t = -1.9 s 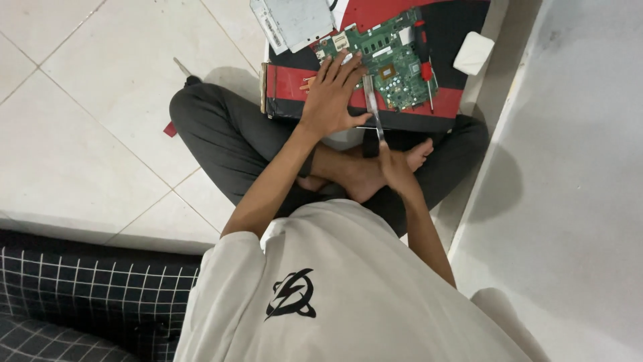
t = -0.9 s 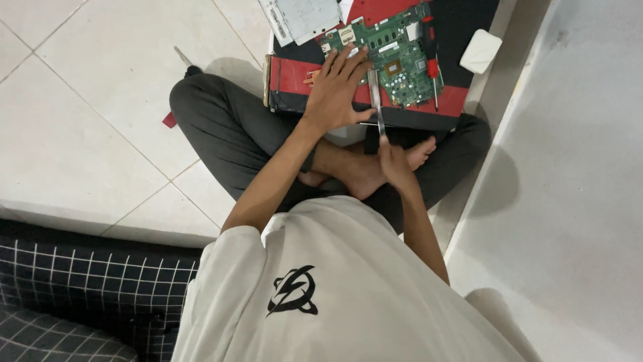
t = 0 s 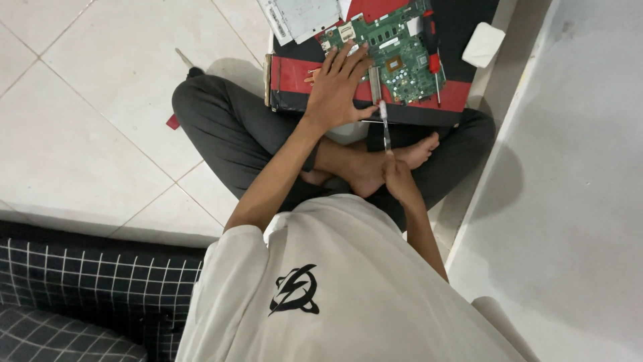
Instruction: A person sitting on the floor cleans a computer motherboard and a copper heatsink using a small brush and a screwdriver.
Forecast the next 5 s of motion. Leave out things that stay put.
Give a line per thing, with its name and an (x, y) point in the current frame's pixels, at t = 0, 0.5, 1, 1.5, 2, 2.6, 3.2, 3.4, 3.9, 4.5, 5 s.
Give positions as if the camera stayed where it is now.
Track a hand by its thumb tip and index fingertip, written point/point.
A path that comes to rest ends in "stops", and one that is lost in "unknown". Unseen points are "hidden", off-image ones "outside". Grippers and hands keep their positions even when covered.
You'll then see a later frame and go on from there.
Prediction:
clear toothbrush with orange handle tip: (388, 144) (388, 145) (383, 138) (388, 136) (384, 135) (383, 117) (386, 108) (388, 133) stops
right hand: (390, 154)/(385, 178) (391, 155)/(387, 178) (386, 151)/(380, 172) (391, 149)/(386, 172) (387, 148)/(383, 166) (387, 133)/(383, 141) (388, 121)/(385, 141) (391, 147)/(386, 166) (389, 150)/(385, 171) stops

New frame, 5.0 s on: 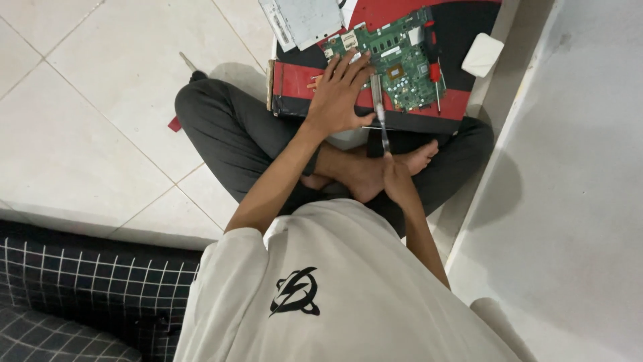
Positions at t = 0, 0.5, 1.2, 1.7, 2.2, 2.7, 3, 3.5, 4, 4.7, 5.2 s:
clear toothbrush with orange handle tip: (386, 144) (386, 143) (381, 112) (379, 113) (378, 119) (373, 116) (379, 133) (380, 131) (386, 161) (405, 124) (440, 124)
copper heatsink with fan and fins: (352, 90) (350, 92) (349, 91) (348, 91) (348, 90) (345, 90) (344, 91) (344, 92) (342, 94) (331, 101) (355, 137)
left hand: (373, 111)/(372, 69) (373, 109)/(371, 67) (372, 111)/(370, 67) (369, 111)/(368, 67) (369, 109)/(369, 66) (369, 110)/(365, 66) (368, 112)/(366, 68) (370, 115)/(366, 72) (368, 115)/(368, 73) (323, 81)/(356, 94) (375, 144)/(382, 141)
right hand: (390, 156)/(384, 177) (390, 156)/(385, 175) (385, 126)/(382, 150) (381, 127)/(378, 150) (380, 135)/(375, 151) (377, 130)/(372, 152) (383, 144)/(379, 163) (384, 142)/(381, 164) (392, 170)/(390, 189) (415, 139)/(409, 129) (459, 136)/(460, 129)

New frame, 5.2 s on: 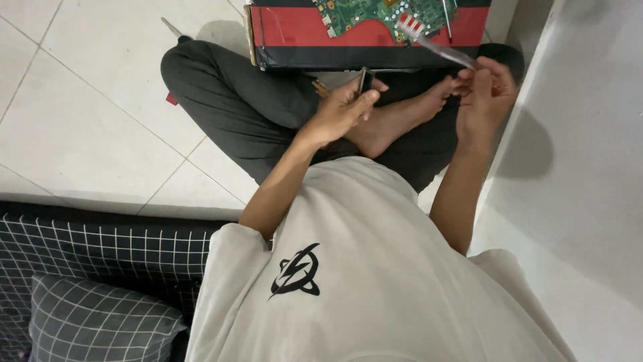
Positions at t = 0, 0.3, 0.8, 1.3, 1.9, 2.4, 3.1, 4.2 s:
clear toothbrush with orange handle tip: (458, 58) (462, 62) (454, 81) (451, 82) (476, 79) (459, 98) (474, 84) (511, 83)
copper heatsink with fan and fins: (352, 90) (352, 102) (358, 114) stops
left hand: (374, 95)/(383, 90) (360, 126)/(375, 65) (369, 137)/(377, 119) (378, 144)/(384, 123) (383, 133)/(375, 110) (385, 133)/(378, 113) (386, 123)/(382, 114) (386, 124)/(384, 102)
right hand: (482, 70)/(484, 60) (499, 69)/(500, 60) (476, 62)/(475, 56) (475, 57)/(471, 53) (518, 52)/(505, 48) (494, 72)/(489, 72) (515, 55)/(505, 55) (568, 57)/(549, 58)

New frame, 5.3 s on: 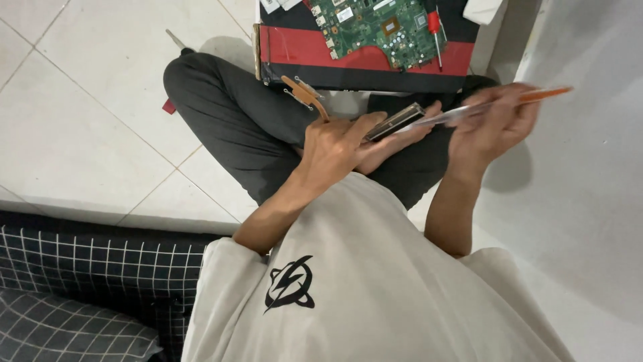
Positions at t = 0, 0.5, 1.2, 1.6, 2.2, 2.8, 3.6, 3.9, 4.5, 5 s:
clear toothbrush with orange handle tip: (477, 109) (482, 120) (462, 116) (481, 103) (471, 103) (460, 113) (470, 102) (458, 108) (431, 111) (427, 115)
left hand: (383, 135)/(377, 113) (392, 133)/(375, 126) (382, 135)/(376, 128) (385, 140)/(379, 127) (385, 129)/(375, 127) (390, 135)/(374, 135) (384, 134)/(369, 132) (391, 146)/(375, 134) (387, 146)/(374, 131) (385, 147)/(370, 138)
right hand: (512, 94)/(511, 91) (523, 110)/(524, 101) (498, 98)/(494, 96) (528, 85)/(510, 92) (528, 85)/(501, 92) (513, 95)/(489, 98) (527, 83)/(501, 87) (507, 86)/(486, 91) (463, 86)/(451, 92) (457, 91)/(448, 95)

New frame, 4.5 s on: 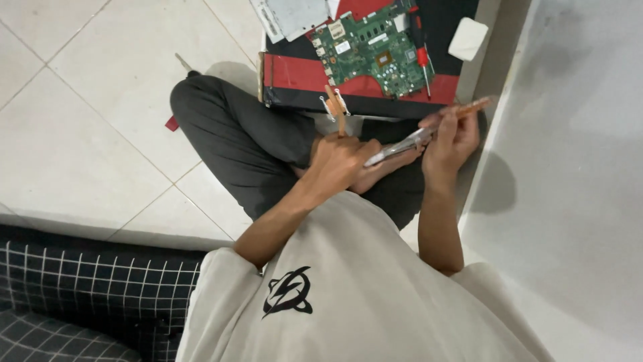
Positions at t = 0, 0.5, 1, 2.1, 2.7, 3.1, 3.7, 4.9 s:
clear toothbrush with orange handle tip: (426, 133) (422, 136) (427, 133) (411, 119) (417, 107) (406, 115) (425, 109) (391, 120)
copper heatsink with fan and fins: (364, 145) (363, 146) (362, 145) (345, 140) (350, 136) (347, 134) (348, 134) (341, 139)
left hand: (385, 163)/(373, 149) (384, 163)/(370, 154) (385, 162)/(369, 152) (369, 152)/(352, 148) (375, 155)/(355, 145) (369, 150)/(349, 144) (374, 150)/(355, 145) (366, 155)/(349, 149)
right hand: (455, 111)/(443, 116) (449, 115)/(440, 119) (465, 111)/(448, 117) (440, 93)/(430, 102) (443, 83)/(438, 90) (433, 90)/(429, 96) (461, 83)/(452, 92) (411, 96)/(407, 99)

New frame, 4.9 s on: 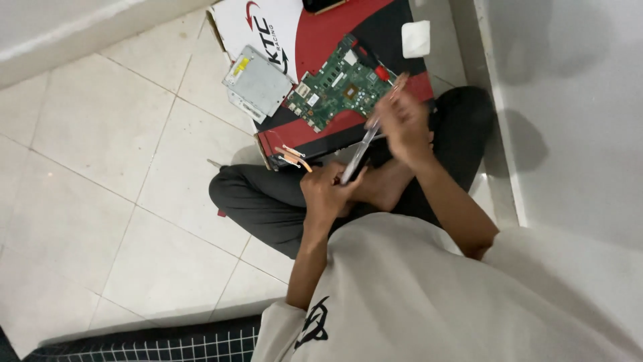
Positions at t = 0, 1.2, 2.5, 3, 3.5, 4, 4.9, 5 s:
clear toothbrush with orange handle tip: (373, 132) (410, 111) (397, 117) (400, 119) (387, 125) (373, 125) (397, 105) (373, 133)
right hand: (379, 104)/(379, 108) (431, 81)/(425, 88) (416, 86)/(413, 92) (413, 88)/(412, 95) (397, 96)/(395, 108) (383, 102)/(381, 102) (416, 73)/(412, 84) (370, 111)/(376, 116)

